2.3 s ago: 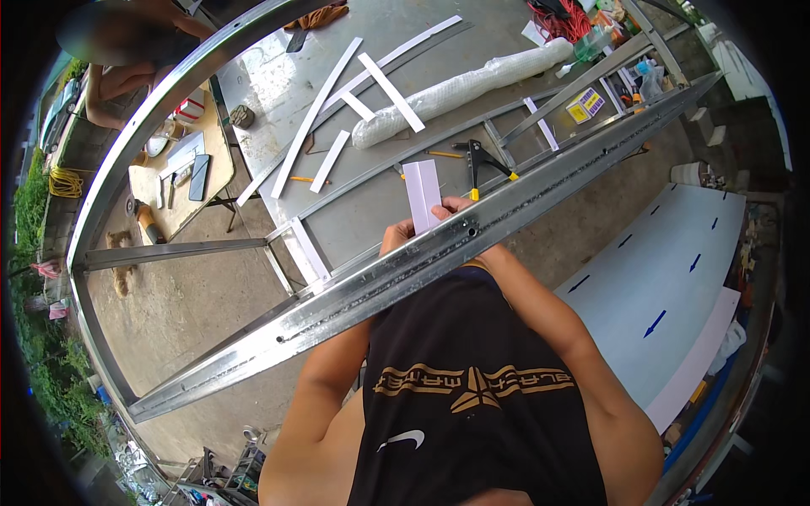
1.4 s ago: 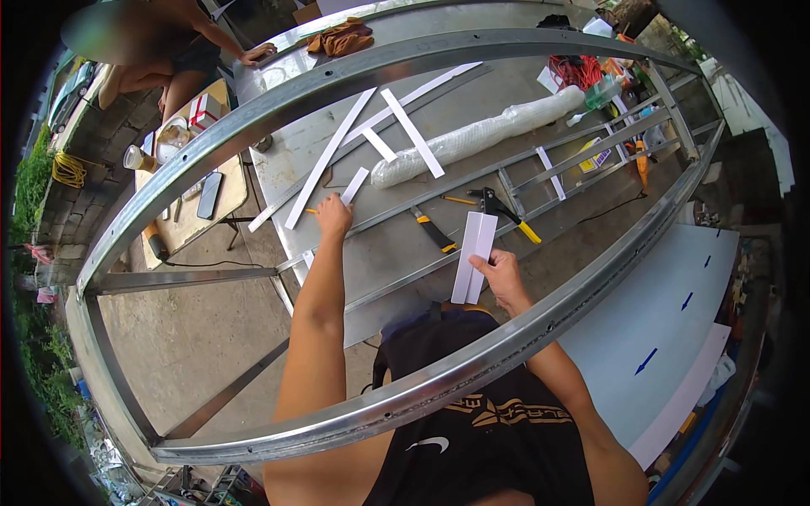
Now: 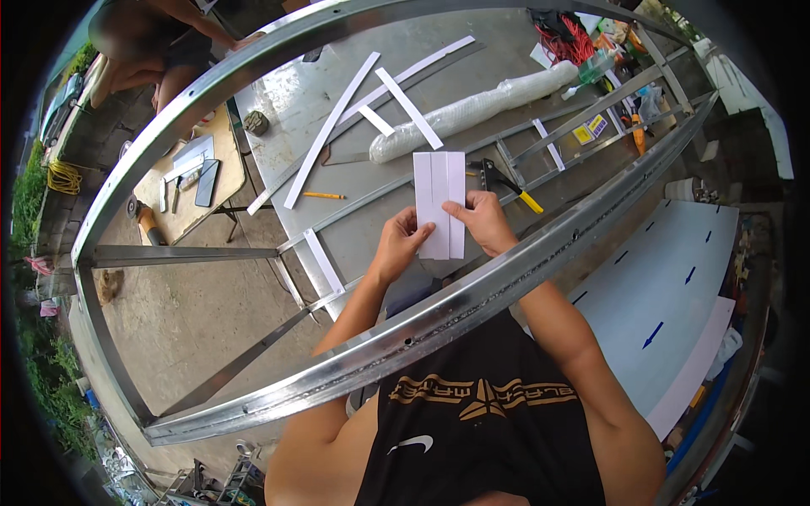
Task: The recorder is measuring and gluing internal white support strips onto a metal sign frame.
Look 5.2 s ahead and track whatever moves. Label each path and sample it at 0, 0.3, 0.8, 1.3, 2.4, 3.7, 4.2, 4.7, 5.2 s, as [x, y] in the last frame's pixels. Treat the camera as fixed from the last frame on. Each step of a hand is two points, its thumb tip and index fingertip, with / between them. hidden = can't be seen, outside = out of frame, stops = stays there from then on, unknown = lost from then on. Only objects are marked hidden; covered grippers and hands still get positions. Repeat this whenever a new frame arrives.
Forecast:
bunch of short white strips: [440, 205] [431, 225] [398, 214] [297, 169] [272, 152] stops
short white strip: [423, 205] [415, 220] hidden hidden hidden hidden hidden hidden hidden
long white strip: [327, 128] [327, 128] [327, 128] [327, 128] [324, 141] [340, 225] [281, 246] [275, 235] [285, 219]
left hand: [432, 224]/[433, 216] [429, 237]/[430, 232] [401, 224]/[398, 214] [302, 177]/[296, 174] [307, 200]/[297, 192] [361, 292]/[357, 289] [321, 258]/[320, 249] [318, 267]/[323, 256] [326, 263]/[326, 257]
right hand: [446, 206]/[447, 205] [446, 223]/[447, 227] [451, 231]/[448, 226] [493, 289]/[493, 290] [506, 292]/[504, 294] [317, 238]/[304, 216] [238, 310]/[225, 279] [228, 296]/[221, 273] [227, 277]/[225, 250]

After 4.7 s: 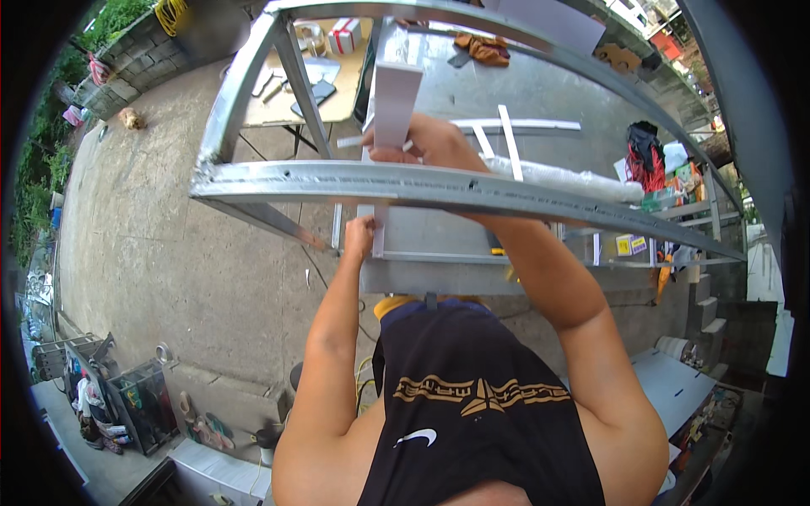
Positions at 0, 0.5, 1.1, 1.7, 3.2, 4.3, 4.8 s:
long white strip: [386, 164] [399, 159] [503, 224] [474, 155] [457, 124] stops
black and yellow hand riveter: [511, 271] [511, 271] [511, 271] [511, 271] [523, 246] [545, 275] [577, 314]
black and yellow utility knife: [494, 242] [494, 242] [494, 242] hidden [483, 235] [510, 223] [567, 273]
left hand: [368, 227]/[378, 220] [376, 228]/[378, 224] [378, 256]/[375, 244] [365, 259]/[355, 244] [484, 231]/[459, 221] [502, 227]/[499, 216] [550, 276]/[544, 271]
right hand: [377, 157]/[376, 140] [404, 139]/[402, 125] [560, 218]/[554, 213] [481, 154]/[473, 153] [549, 279]/[560, 268] [567, 316]/[570, 308] [581, 351]/[582, 346]

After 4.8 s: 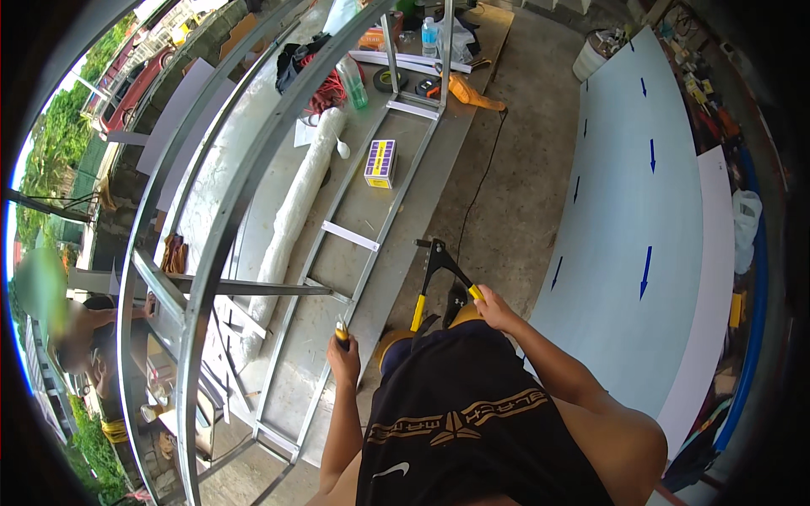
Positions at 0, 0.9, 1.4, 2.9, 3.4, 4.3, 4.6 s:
black and yellow hand riveter: [442, 267] [422, 155] [324, 64] [313, 129] stops
black and yellow utility knife: [342, 335] [359, 204] [287, 186] hidden hidden hidden hidden
yellow and purple rivet box: [380, 163] [380, 163] [380, 163] [376, 180] [292, 205] [297, 185] [270, 200]
left hand: [350, 337]/[344, 340] [368, 217]/[367, 222] [298, 198]/[297, 200] [386, 296]/[382, 296] [422, 319]/[421, 320] [422, 337]/[421, 337] [394, 327]/[395, 328]
right hand: [477, 301]/[477, 289] [468, 184]/[464, 175] [369, 79]/[366, 69] [394, 169]/[365, 167] [306, 196]/[292, 188] [296, 202]/[285, 197] [396, 194]/[388, 185]

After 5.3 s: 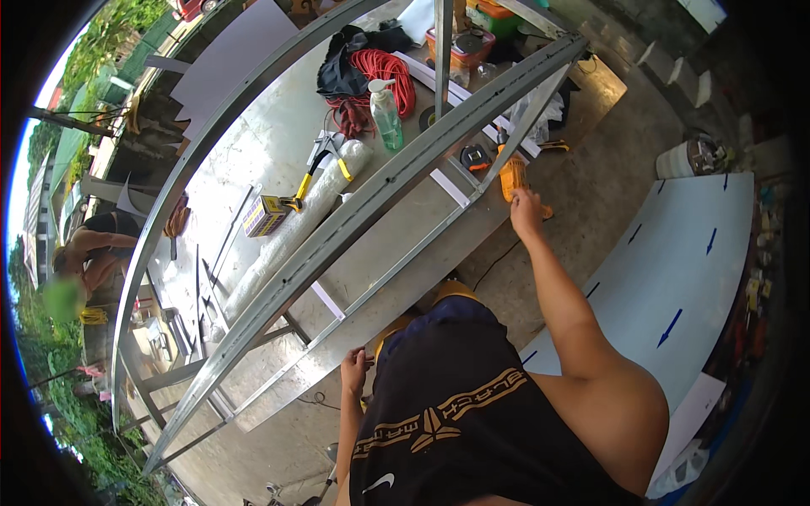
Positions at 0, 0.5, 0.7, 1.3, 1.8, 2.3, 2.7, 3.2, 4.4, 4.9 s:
metal sign frame: [323, 253] [323, 253] [323, 253] [323, 253] [236, 316] [254, 338] [273, 367] [318, 402] [361, 358] [351, 368]
left hand: [362, 350]/[365, 348] [381, 406]/[380, 405] [390, 401]/[388, 399] [201, 484]/[195, 480] [143, 400]/[165, 408] [161, 435]/[178, 434] [205, 476]/[221, 474] outside [420, 483]/[415, 486] [411, 478]/[407, 481]
right hand: [517, 198]/[516, 194] [490, 176]/[475, 147] [485, 158]/[474, 132] [496, 201]/[491, 190] [448, 285]/[441, 282] [471, 372]/[460, 370] [520, 415]/[510, 416] outside [308, 355]/[319, 351] [288, 367]/[301, 371]

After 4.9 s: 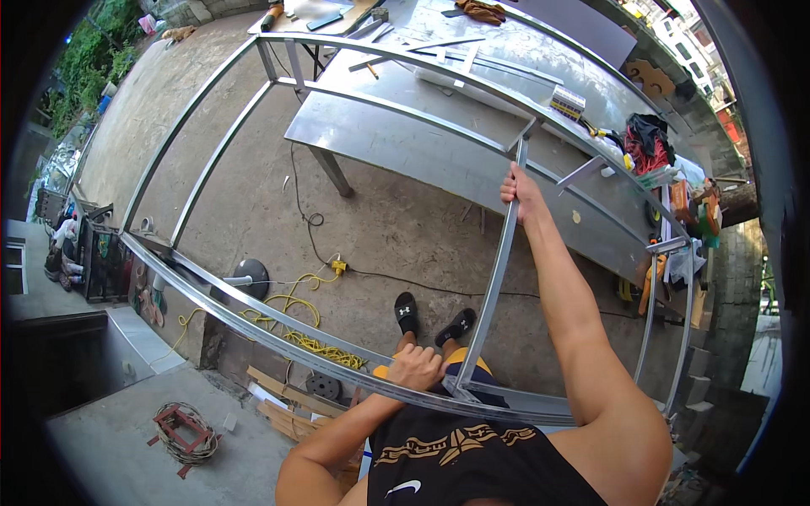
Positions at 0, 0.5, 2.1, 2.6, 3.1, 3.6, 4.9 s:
metal sign frame: [437, 234] [460, 168] [589, 113] [576, 103] [548, 92] [520, 82] [509, 76]
left hand: [448, 366]/[433, 368] [408, 354]/[417, 322] outside outside [496, 1]/outside [533, 8]/outside outside
right hand: [513, 163]/[513, 178] [598, 82]/[596, 108] [590, 61]/[600, 72] [565, 55]/[576, 55] [558, 59]/[567, 59] [573, 71]/[569, 78] [573, 77]/[569, 79]

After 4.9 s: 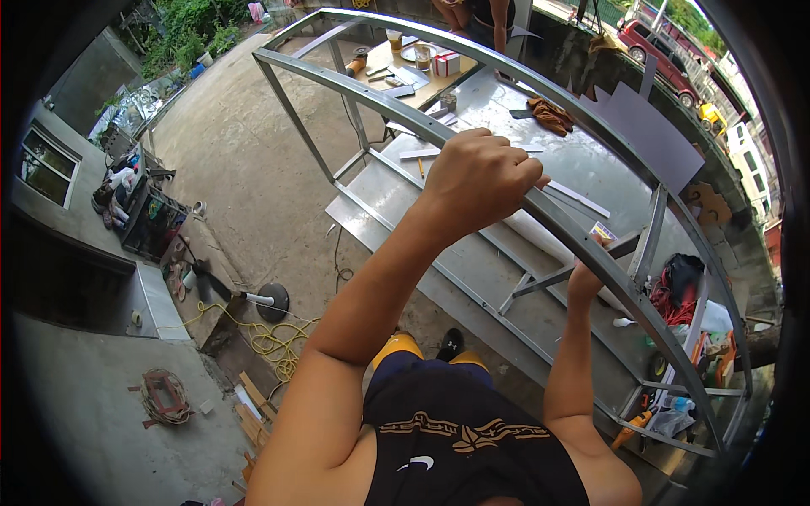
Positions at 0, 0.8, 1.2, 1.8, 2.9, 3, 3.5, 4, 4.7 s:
metal sign frame: [532, 221] [523, 204] [521, 197] [527, 207] [524, 219] stops
left hand: [542, 183]/[515, 181] [363, 319]/[362, 317] [344, 327]/[344, 328] [351, 306]/[352, 306] [352, 303]/[353, 304] [352, 304]/[353, 305] [365, 309]/[365, 309] [368, 320]/[368, 321] [376, 334]/[374, 332]
right hand: [592, 241]/[588, 241] [619, 237]/[611, 251] [629, 242]/[617, 259] [625, 245]/[612, 261] [612, 243]/[604, 254] [609, 244]/[601, 256] [594, 248]/[589, 251] [590, 244]/[595, 234] [585, 239]/[590, 230]

